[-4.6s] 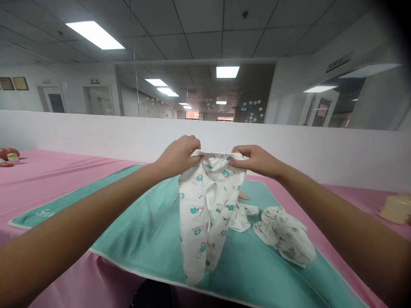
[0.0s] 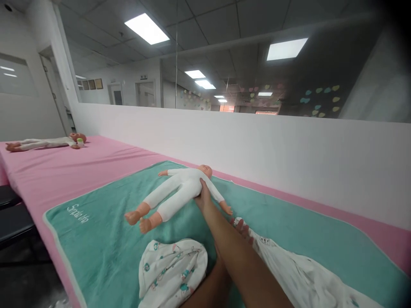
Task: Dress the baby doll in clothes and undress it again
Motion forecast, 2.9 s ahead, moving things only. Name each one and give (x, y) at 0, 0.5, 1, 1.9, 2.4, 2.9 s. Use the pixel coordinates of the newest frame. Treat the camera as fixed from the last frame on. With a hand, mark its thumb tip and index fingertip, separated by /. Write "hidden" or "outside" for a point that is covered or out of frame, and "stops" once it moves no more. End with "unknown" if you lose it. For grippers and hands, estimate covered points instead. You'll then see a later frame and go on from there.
white long-sleeved baby top: hidden hidden (315, 301) (300, 291) (304, 276) outside

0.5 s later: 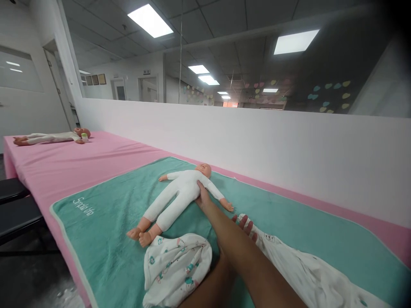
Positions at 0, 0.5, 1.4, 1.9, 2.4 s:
white long-sleeved baby top: hidden (325, 301) (308, 290) (314, 275) outside

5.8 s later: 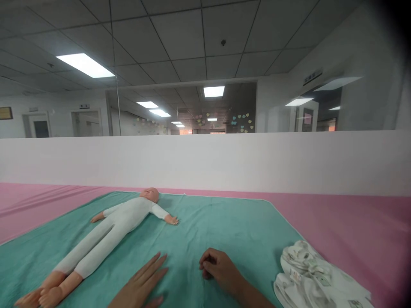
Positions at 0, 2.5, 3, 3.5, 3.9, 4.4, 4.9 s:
cream baby garment with faint print: (318, 274) (173, 267) (287, 218) (284, 263) (297, 279) stops
off-white baby wrap shirt: (294, 293) (294, 293) (294, 293) (294, 293) outside (186, 253) (190, 281)
left hand: (159, 301)/(171, 272) (177, 256)/(189, 248) (176, 251)/(185, 243) (180, 257)/(186, 254) (169, 243)/(174, 239) (169, 247)/(185, 248) (166, 237)/(174, 228)
right hand: (205, 265)/(202, 265) (182, 282)/(181, 238) (290, 198)/(283, 184) (301, 277)/(290, 260) (238, 298)/outside (211, 213)/(206, 213) (203, 232)/(197, 230)

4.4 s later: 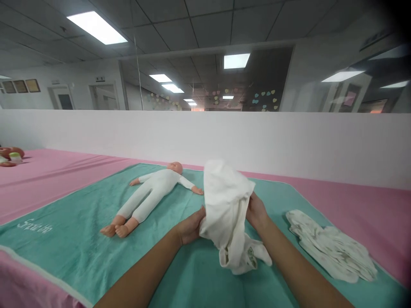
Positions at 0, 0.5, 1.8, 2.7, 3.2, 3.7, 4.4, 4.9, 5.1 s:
off-white baby wrap shirt: (228, 214) (233, 234) (228, 233) (221, 215) (224, 218) (218, 219) (225, 254) (225, 234) (232, 234)
left hand: (210, 208)/(221, 211) (204, 201)/(207, 195) (201, 232)/(211, 220) (183, 199)/(184, 195) (191, 203)/(193, 202) (190, 204)/(192, 197) (203, 214)/(208, 209) (187, 199)/(189, 193) (187, 198)/(191, 193)
right hand: (244, 186)/(238, 186) (238, 200)/(231, 199) (250, 204)/(241, 207) (273, 198)/(266, 193) (277, 205)/(271, 201) (233, 211)/(232, 208) (214, 221)/(211, 213) (261, 214)/(256, 216) (267, 216)/(273, 224)

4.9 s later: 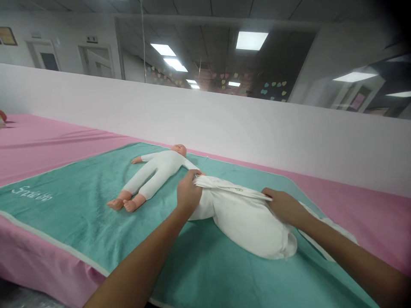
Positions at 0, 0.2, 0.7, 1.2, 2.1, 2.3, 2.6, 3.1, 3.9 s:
off-white baby wrap shirt: (241, 216) (251, 216) (255, 211) (236, 203) (237, 196) (235, 197) (232, 200) stops
left hand: (200, 180)/(201, 175) (200, 180)/(204, 175) (208, 177)/(205, 177) (217, 185)/(223, 182) (225, 190)/(230, 174) (222, 188)/(226, 176) (226, 189)/(222, 181) (228, 185)/(222, 183) (227, 184)/(221, 177)
right hand: (272, 201)/(267, 203) (281, 203)/(285, 211) (286, 184)/(277, 186) (263, 188)/(262, 183) (247, 194)/(252, 178) (245, 194)/(249, 181) (239, 193)/(243, 183) (238, 187)/(244, 186) (238, 187)/(247, 181)

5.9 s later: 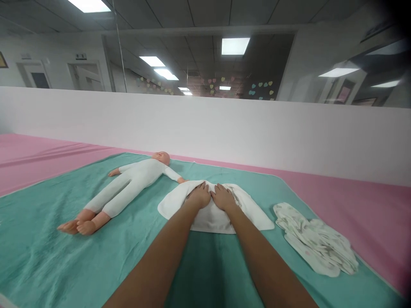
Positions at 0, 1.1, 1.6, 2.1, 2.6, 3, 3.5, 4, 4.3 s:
left hand: (209, 192)/(208, 186) (208, 213)/(206, 202) (215, 241)/(221, 231) (210, 231)/(220, 228) (209, 229)/(209, 231) (206, 230)/(209, 233) (214, 234)/(210, 239) (212, 228)/(209, 234) (211, 229)/(209, 235)
right hand: (213, 191)/(215, 186) (223, 225)/(221, 214) (243, 232)/(246, 233) (248, 223)/(245, 228) (248, 223)/(249, 231) (246, 226)/(248, 234) (245, 220)/(257, 235) (213, 205)/(219, 204) (218, 201)/(223, 200)

